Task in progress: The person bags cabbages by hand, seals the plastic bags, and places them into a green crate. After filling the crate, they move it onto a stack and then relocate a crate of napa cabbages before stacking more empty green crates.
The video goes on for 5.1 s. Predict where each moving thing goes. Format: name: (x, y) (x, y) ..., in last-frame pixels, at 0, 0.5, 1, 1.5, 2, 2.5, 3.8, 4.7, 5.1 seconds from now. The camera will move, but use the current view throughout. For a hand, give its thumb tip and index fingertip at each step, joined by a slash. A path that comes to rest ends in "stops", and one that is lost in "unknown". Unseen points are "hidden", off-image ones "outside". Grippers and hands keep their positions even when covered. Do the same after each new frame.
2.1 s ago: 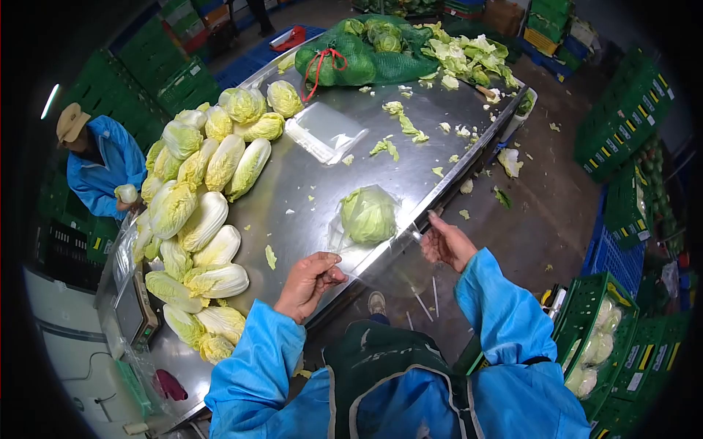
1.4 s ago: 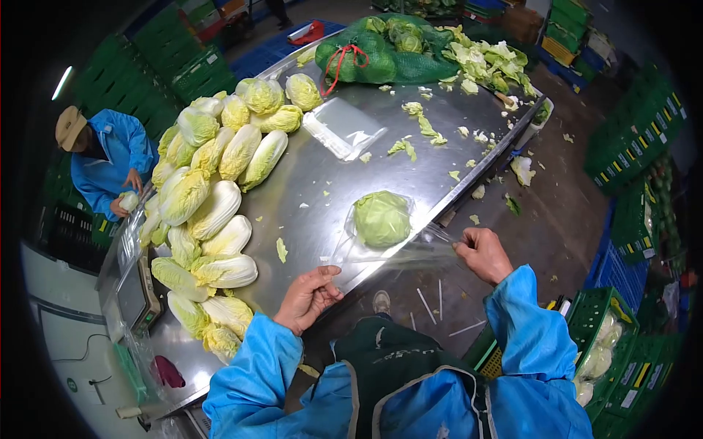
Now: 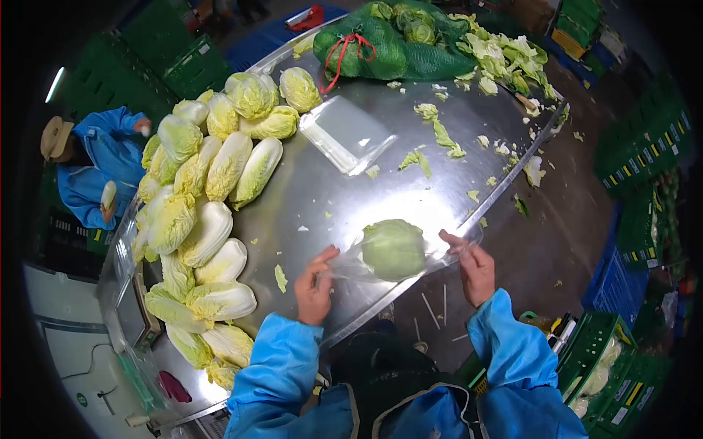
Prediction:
round green cabbage: (393, 249) (386, 227) (387, 232) (390, 232) (401, 232) (394, 244) (383, 238) (570, 438) (549, 435)
clear plastic bag: (393, 256) (386, 228) (388, 239) (386, 235) (398, 236) (394, 249) (380, 238) (569, 437) (549, 435)
left hand: (336, 271)/(335, 264) (327, 225)/(330, 228) (332, 229)/(342, 229) (335, 214)/(337, 216) (348, 211)/(352, 217) (356, 243)/(359, 248) (367, 214)/(380, 208) (591, 431)/(585, 429) (564, 438)/(563, 428)
right hand: (462, 251)/(450, 255) (444, 204)/(435, 214) (437, 218)/(427, 222) (439, 216)/(431, 210) (460, 207)/(449, 205) (425, 213)/(424, 216) (408, 216)/(401, 209) outside outside

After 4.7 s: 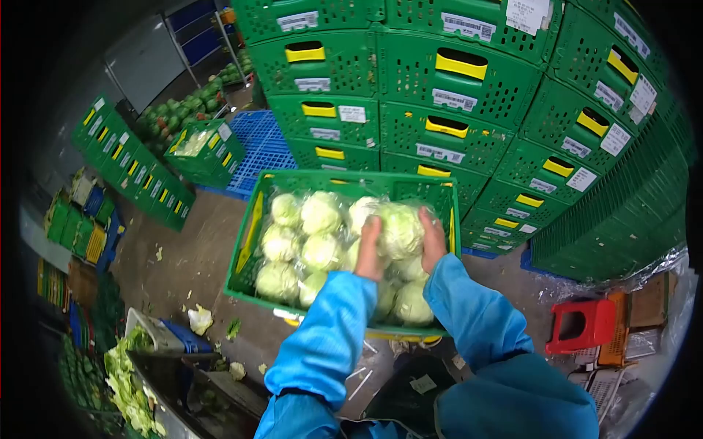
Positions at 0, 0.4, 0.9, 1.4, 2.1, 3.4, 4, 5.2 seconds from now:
round green cabbage: (399, 230) (417, 221) (417, 219) (420, 220) (368, 235) (98, 229) (73, 280) hidden
clear plastic bag: (399, 230) (417, 219) (417, 217) (420, 220) (368, 235) (98, 229) (73, 280) hidden
green crate of round cabbages: (346, 250) (346, 250) (346, 250) (349, 247) (287, 263) (113, 267) (93, 304) (103, 411)
left hand: (369, 222)/(376, 217) (411, 202)/(400, 206) (401, 243)/(397, 222) (247, 237)/(234, 227) (204, 269)/(206, 271) (98, 301)/(101, 306) (84, 326)/(86, 331) unknown
right hand: (422, 211)/(425, 217) (438, 207)/(440, 216) (413, 229)/(422, 208) (466, 243)/(466, 244) (385, 221)/(395, 221) (105, 205)/(110, 201) (77, 259)/(79, 258) unknown

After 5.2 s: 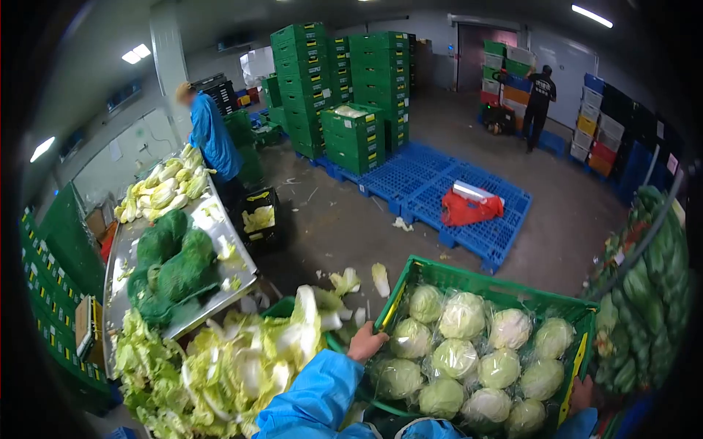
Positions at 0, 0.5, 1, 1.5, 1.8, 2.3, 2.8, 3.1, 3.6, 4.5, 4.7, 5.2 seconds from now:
round green cabbage: (554, 338) (508, 219) (457, 163) (438, 147) (438, 135) (441, 125) (449, 116) (455, 115) (466, 145) (460, 166) stops
clear plastic bag: (554, 338) (508, 219) (457, 163) (438, 147) (438, 135) (441, 125) (449, 116) (455, 115) (466, 145) (460, 166) stops
green crate of round cabbages: (478, 351) (453, 218) (417, 164) (400, 139) (404, 124) (405, 110) (416, 98) (427, 95) (438, 126) (436, 146) stops
left hand: (386, 335)/(378, 327) (386, 212)/(380, 211) (366, 166)/(361, 167) (361, 138)/(357, 141) (369, 119)/(366, 120) (384, 103)/(381, 106) (395, 97)/(392, 101) (404, 94)/(401, 96) (417, 124)/(415, 127) (416, 141)/(415, 143) (385, 136)/(383, 137) (365, 121)/(361, 117)
right hand: (578, 379)/(577, 378) (537, 239)/(536, 240) (483, 171)/(484, 172) (452, 148)/(453, 149) (450, 137)/(450, 138) (448, 120)/(450, 122) (454, 107)/(454, 107) (460, 106)/(461, 106) (469, 137)/(469, 138) (452, 165)/(453, 167) (439, 153)/(439, 155) (411, 138)/(407, 140)

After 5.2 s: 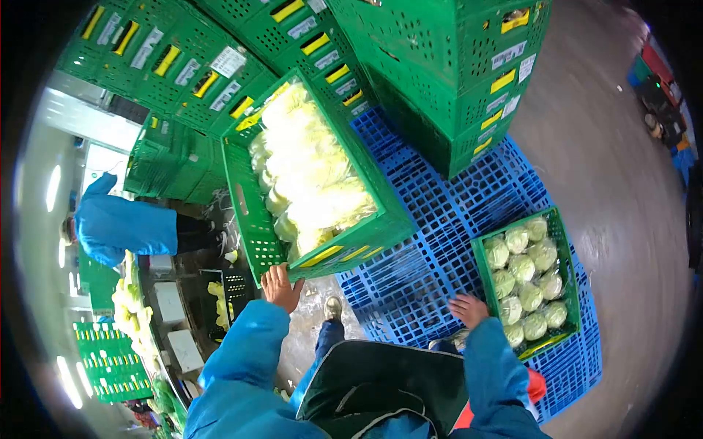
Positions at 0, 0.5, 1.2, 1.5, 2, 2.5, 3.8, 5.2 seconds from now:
green crate of napa cabbages: (311, 176) (324, 190) (321, 185) (344, 231) (358, 282) (323, 271) hidden hidden
left hand: (300, 281)/(286, 265) (276, 290)/(273, 275) (286, 292)/(278, 281) (307, 368)/(313, 343) (256, 253)/(241, 232) (247, 256)/(237, 236) (102, 111)/(100, 106) (96, 61)/(88, 57)
right hand: (470, 295)/(458, 297) (377, 250)/(366, 252) (389, 251)/(377, 253) (405, 286)/(394, 290) (443, 371)/(434, 372) (405, 395)/(400, 395) (96, 70)/(100, 61) unknown

